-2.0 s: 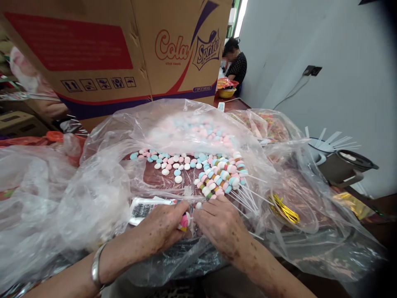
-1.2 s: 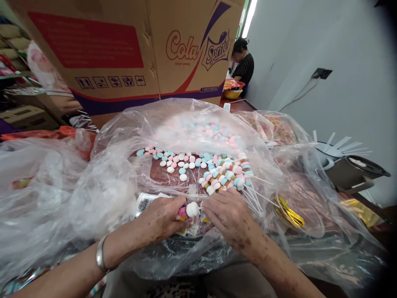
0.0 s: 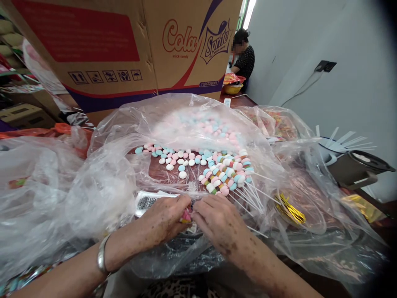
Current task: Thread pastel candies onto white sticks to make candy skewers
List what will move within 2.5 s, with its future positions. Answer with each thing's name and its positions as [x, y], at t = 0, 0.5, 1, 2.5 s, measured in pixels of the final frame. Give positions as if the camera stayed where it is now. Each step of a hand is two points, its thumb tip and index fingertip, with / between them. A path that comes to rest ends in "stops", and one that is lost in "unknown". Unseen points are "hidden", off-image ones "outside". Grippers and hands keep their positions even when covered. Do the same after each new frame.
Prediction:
left hand: [187, 219]/[185, 216] [190, 222]/[187, 211] [191, 221]/[185, 217] [194, 201]/[193, 205]
right hand: [197, 209]/[198, 218] [201, 205]/[204, 217] [199, 203]/[201, 215] [194, 201]/[198, 194]

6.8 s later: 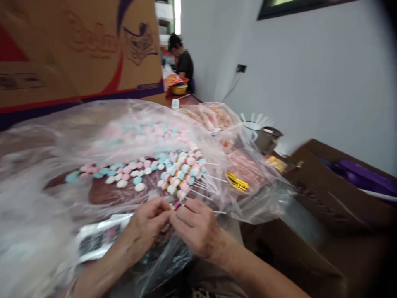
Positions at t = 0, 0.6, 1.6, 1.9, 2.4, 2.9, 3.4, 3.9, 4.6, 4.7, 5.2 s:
wrapped pastel candy skewer: [169, 222] [164, 219] [125, 212] [85, 216] hidden hidden hidden hidden hidden hidden hidden
pastel candy skewer: hidden hidden [175, 215] [175, 215] [175, 215] [175, 215] hidden hidden [183, 206] [184, 203] [174, 214]
clear printed candy wrapper: hidden hidden hidden hidden [114, 238] [103, 241] [136, 231] [147, 228] [135, 232] stops
left hand: [172, 214]/[169, 219] [163, 224]/[165, 229] [125, 201]/[139, 212] [73, 248]/[83, 222] unknown
right hand: [171, 224]/[171, 228] [173, 220]/[168, 225] [130, 220]/[134, 229] [112, 229]/[118, 234] [141, 211]/[132, 218] [125, 210]/[116, 218] [148, 220]/[145, 228] [165, 207]/[171, 223] [202, 204]/[204, 211] [205, 202]/[205, 208] [204, 208]/[198, 212]

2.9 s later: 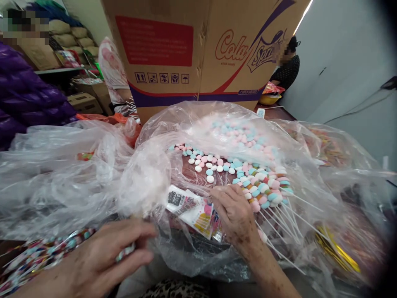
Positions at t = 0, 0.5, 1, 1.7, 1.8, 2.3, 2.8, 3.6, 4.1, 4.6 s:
pastel candy skewer: [259, 233] hidden hidden [245, 222] [250, 221] [246, 227] [243, 245] [235, 232] [225, 232] [223, 228]
clear printed candy wrapper: [195, 208] [218, 218] [229, 224] [209, 216] [208, 216] [207, 215] [206, 223] [211, 223] [217, 229] [219, 226]
right hand: [216, 195]/[206, 197] [236, 219]/[232, 224] [266, 221]/[260, 239] [280, 240]/[275, 247] [289, 242]/[281, 247] [304, 253]/[288, 250] [298, 256]/[282, 254] [283, 248]/[271, 248] [269, 244]/[256, 245] [262, 239]/[261, 258]

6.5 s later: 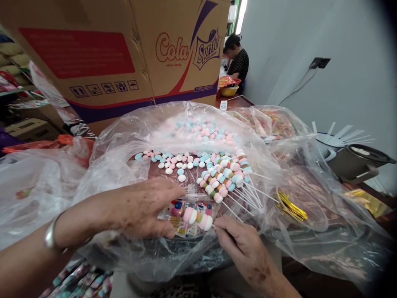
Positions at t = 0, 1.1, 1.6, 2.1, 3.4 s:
pastel candy skewer: [191, 216] [183, 196] [188, 201] [187, 203] [182, 201]
clear printed candy wrapper: [180, 213] [173, 185] [175, 185] [177, 196] [182, 201]
right hand: [218, 228]/[213, 238] [204, 226]/[200, 236] [206, 221]/[206, 234] [212, 225]/[205, 227] [203, 219]/[197, 231]

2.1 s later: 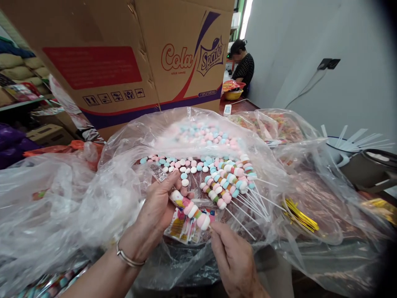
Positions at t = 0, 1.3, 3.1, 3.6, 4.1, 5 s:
pastel candy skewer: [190, 209] [185, 207] [185, 224] [189, 225] [192, 226] [189, 234]
clear printed candy wrapper: [181, 201] [185, 207] [183, 226] [202, 218] [193, 225] [189, 234]
left hand: [181, 171]/[178, 181] [193, 188]/[189, 193] [176, 191]/[165, 175] [194, 226]/[198, 233] [198, 220]/[196, 228] [202, 222]/[198, 238]
right hand: [215, 233]/[208, 234] [206, 226]/[200, 238] [197, 221]/[195, 225] [205, 230]/[213, 243] [297, 204]/[293, 210] [306, 201]/[302, 210]

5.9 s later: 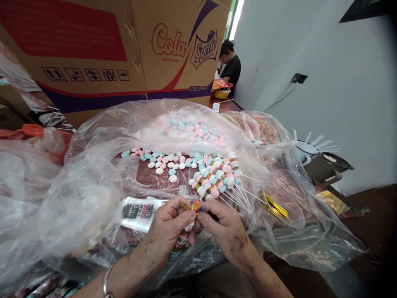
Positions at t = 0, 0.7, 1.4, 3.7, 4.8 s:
pastel candy skewer: [187, 227] [180, 237] hidden hidden hidden
clear printed candy wrapper: [187, 227] [175, 240] hidden hidden hidden
gold twist tie: [186, 206] [194, 211] hidden hidden hidden
clear printed candy wrapper: [141, 212] [141, 212] [141, 212] [150, 213] [166, 212]
left hand: [199, 209]/[192, 214] [199, 232]/[197, 232] [190, 204]/[199, 204] [115, 256]/[120, 237] [166, 211]/[164, 221]
right hand: [199, 214]/[197, 226] [200, 222]/[198, 229] [205, 199]/[198, 207] [175, 191]/[167, 200] [180, 198]/[187, 217]

